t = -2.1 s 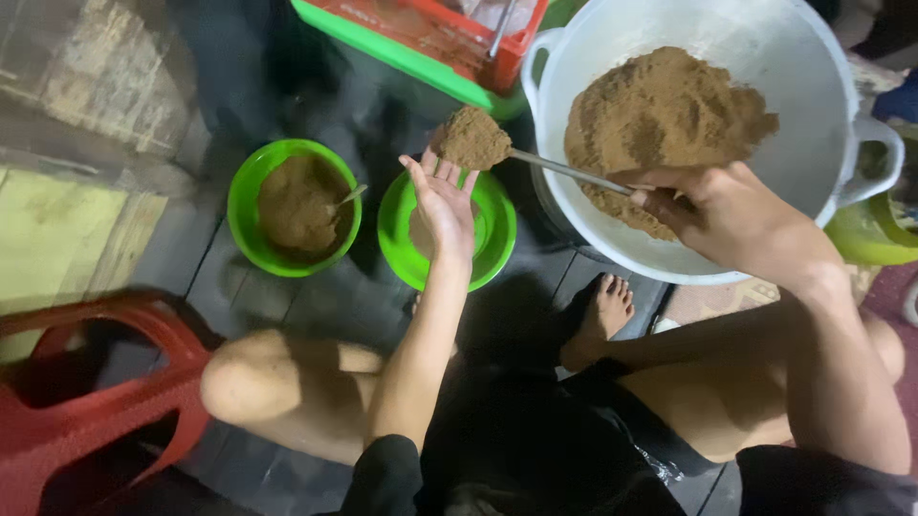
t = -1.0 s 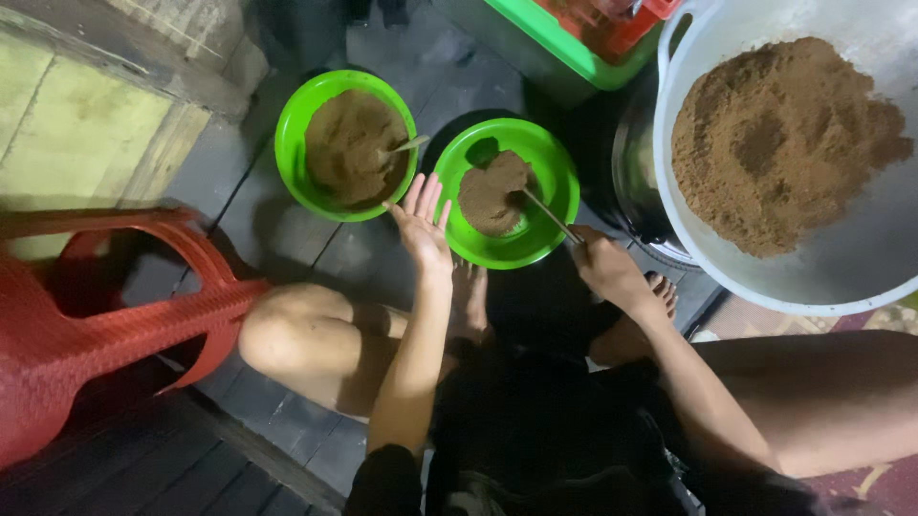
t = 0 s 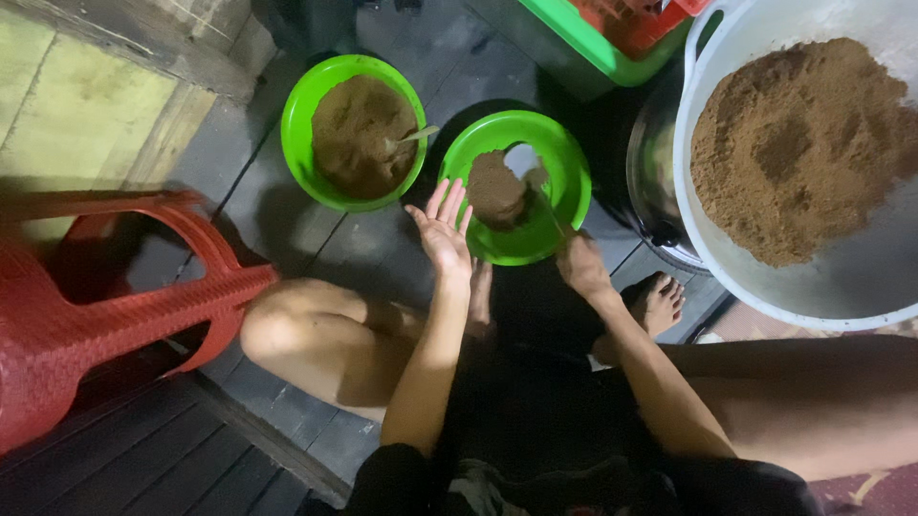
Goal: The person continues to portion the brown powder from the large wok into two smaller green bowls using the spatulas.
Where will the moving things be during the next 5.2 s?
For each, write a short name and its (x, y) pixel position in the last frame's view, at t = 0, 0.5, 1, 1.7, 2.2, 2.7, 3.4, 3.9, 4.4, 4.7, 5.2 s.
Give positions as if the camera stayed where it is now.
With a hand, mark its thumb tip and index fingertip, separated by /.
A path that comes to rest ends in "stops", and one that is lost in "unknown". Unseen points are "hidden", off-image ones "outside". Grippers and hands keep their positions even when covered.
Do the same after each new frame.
long-handled metal spatula: (549, 209) (532, 211) (541, 215) (529, 208) (545, 229) (547, 209) (561, 199) (558, 222) (562, 215) (564, 208) (556, 218)
left hand: (403, 208)/(443, 177) (413, 208)/(455, 175) (407, 210)/(448, 178) (411, 209)/(452, 179) (409, 220)/(449, 188) stops
right hand: (563, 242)/(569, 234) (567, 259)/(566, 265) (577, 264)/(576, 272) (554, 248)/(558, 254) (574, 262)/(577, 258) (573, 259)/(568, 247) (576, 250)/(579, 234) (588, 270)/(593, 275) (574, 255)/(578, 263) (578, 255)/(579, 256) (581, 265)/(569, 236)

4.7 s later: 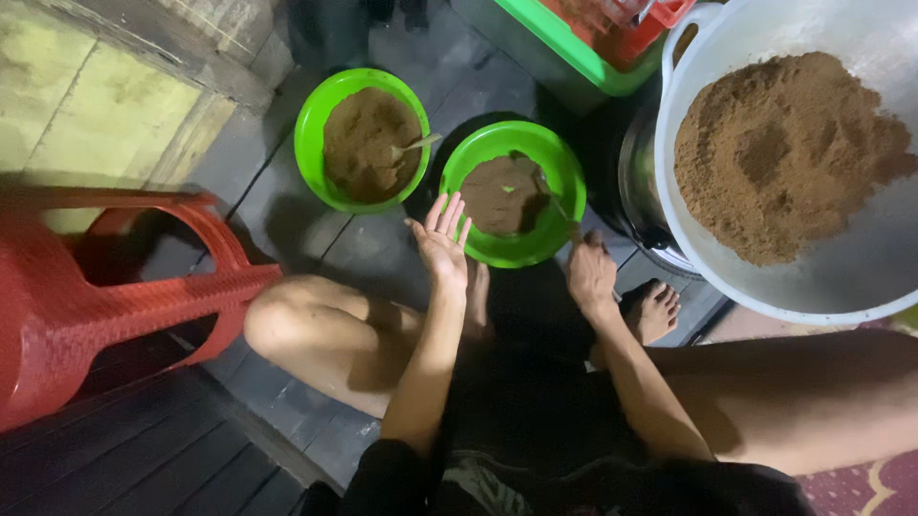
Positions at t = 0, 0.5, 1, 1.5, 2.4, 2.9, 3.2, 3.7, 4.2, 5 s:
long-handled metal spatula: (558, 208) (551, 218) (552, 218) (535, 221) (710, 215) (871, 241) (889, 271) (866, 268) (793, 232) (840, 235)
left hand: (404, 221)/(442, 191) (407, 220)/(446, 192) (407, 220)/(445, 192) (409, 220)/(447, 192) (449, 193)/(497, 164) (557, 152)/(595, 116) (647, 118)/(694, 89) (692, 103)/(743, 82) (662, 111)/(707, 87) (676, 125)/(707, 109)
right hand: (571, 253)/(573, 254) (574, 264)/(564, 236) (575, 266)/(566, 243) (563, 269)/(553, 253) (772, 326)/(766, 286) outside outside outside (824, 257)/(812, 250) (893, 287)/(883, 269)

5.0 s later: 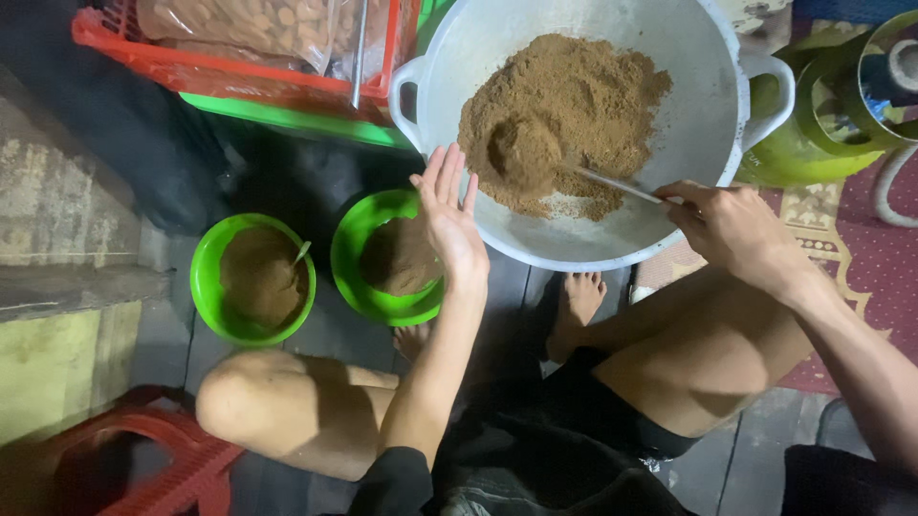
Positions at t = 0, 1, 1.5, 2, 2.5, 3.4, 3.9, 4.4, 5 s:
long-handled metal spatula: (614, 183) (624, 174) (505, 210) (429, 268) (435, 266) (431, 285) (436, 266) (592, 187) hidden
left hand: (410, 181)/(441, 148) (423, 171)/(460, 137) (336, 224)/(367, 180) (290, 297)/(312, 257) (298, 325)/(319, 288) (302, 329)/(323, 291) (287, 320)/(310, 271) (366, 229)/(394, 190) (408, 197)/(443, 165)
right hand: (671, 208)/(661, 194) (693, 209)/(686, 192) (574, 241)/(569, 215) (478, 289)/(478, 277) (472, 302)/(463, 281) (466, 314)/(456, 295) (490, 320)/(484, 307) (667, 245)/(663, 217) unknown

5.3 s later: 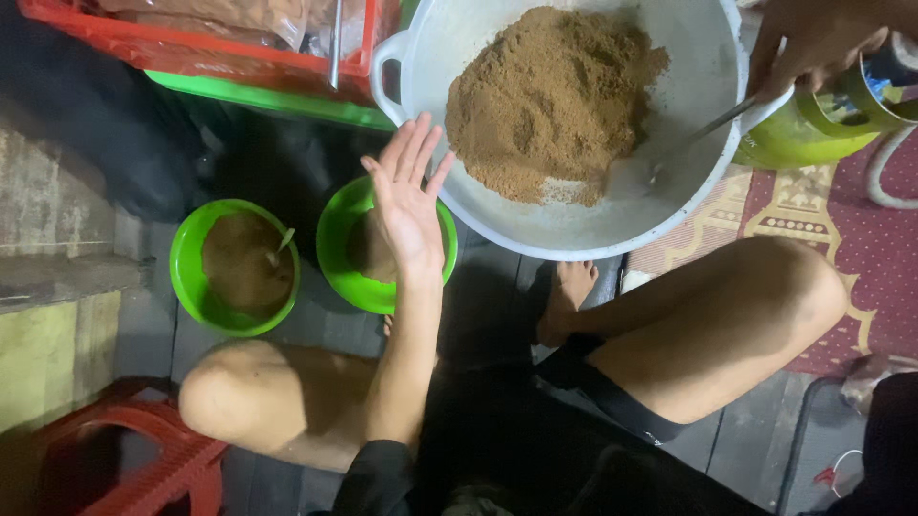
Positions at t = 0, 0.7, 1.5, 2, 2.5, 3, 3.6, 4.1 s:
long-handled metal spatula: hidden (604, 151) (556, 145) (580, 176) (542, 146) (565, 182) (554, 167) (575, 176)
left hand: (362, 161)/(409, 120) (421, 136)/(436, 145) (392, 172)/(375, 142) (455, 161)/(424, 109) (366, 239)/(413, 190) (393, 185)/(395, 205) (356, 252)/(355, 252) (345, 217)/(343, 245)

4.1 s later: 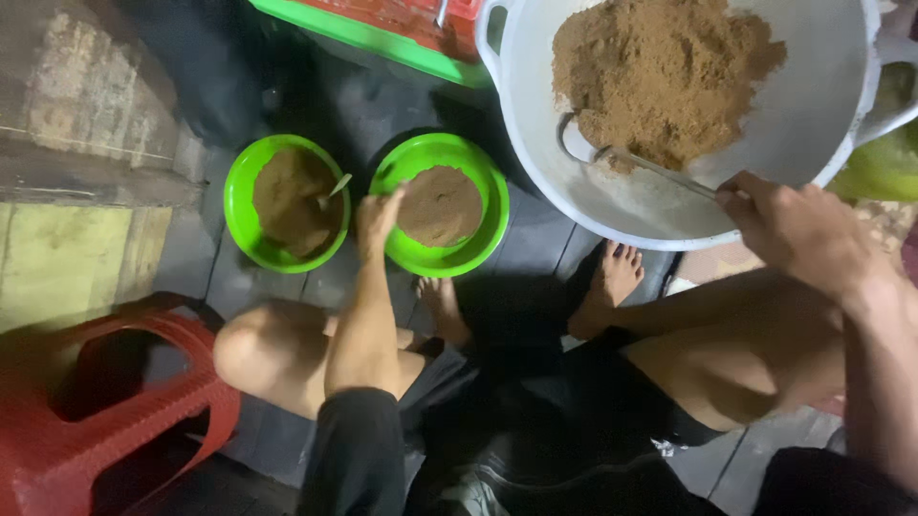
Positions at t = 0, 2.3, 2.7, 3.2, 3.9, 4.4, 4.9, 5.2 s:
long-handled metal spatula: (663, 172) outside (721, 30) (699, 48) (905, 22) outside (833, 119) outside
left hand: (409, 176)/(399, 204) (444, 169)/(477, 175) (441, 171)/(471, 178) (431, 180)/(460, 187) (451, 176)/(481, 187) (445, 183)/(474, 191) (440, 180)/(467, 187) (444, 173)/(472, 182)
right hand: (730, 204)/(732, 205) outside outside (758, 39)/(727, 28) outside outside outside outside

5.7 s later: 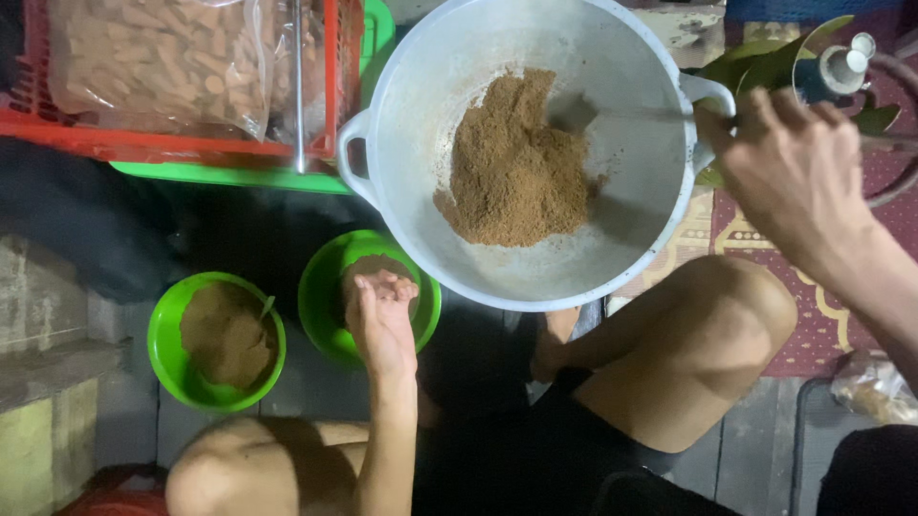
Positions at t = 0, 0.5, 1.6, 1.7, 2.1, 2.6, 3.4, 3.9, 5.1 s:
long-handled metal spatula: (663, 119) (654, 141) (579, 101) (583, 108) (654, 116) (590, 153) (633, 138) (632, 136) (624, 124)
left hand: (356, 281)/(387, 287) (360, 278)/(394, 281) (367, 291)/(374, 275) (363, 294)/(369, 264) (342, 292)/(396, 245) (363, 224)/(428, 184) (376, 189)/(419, 145) (366, 190)/(407, 141) (413, 133)/(412, 122)
right hand: (710, 125)/(724, 101) (696, 140)/(722, 120) (636, 100)/(623, 87) (647, 114)/(649, 100) (718, 103)/(722, 108) (630, 156)/(619, 152) (699, 150)/(687, 143) (707, 146)/(687, 132) (719, 132)/(697, 119)

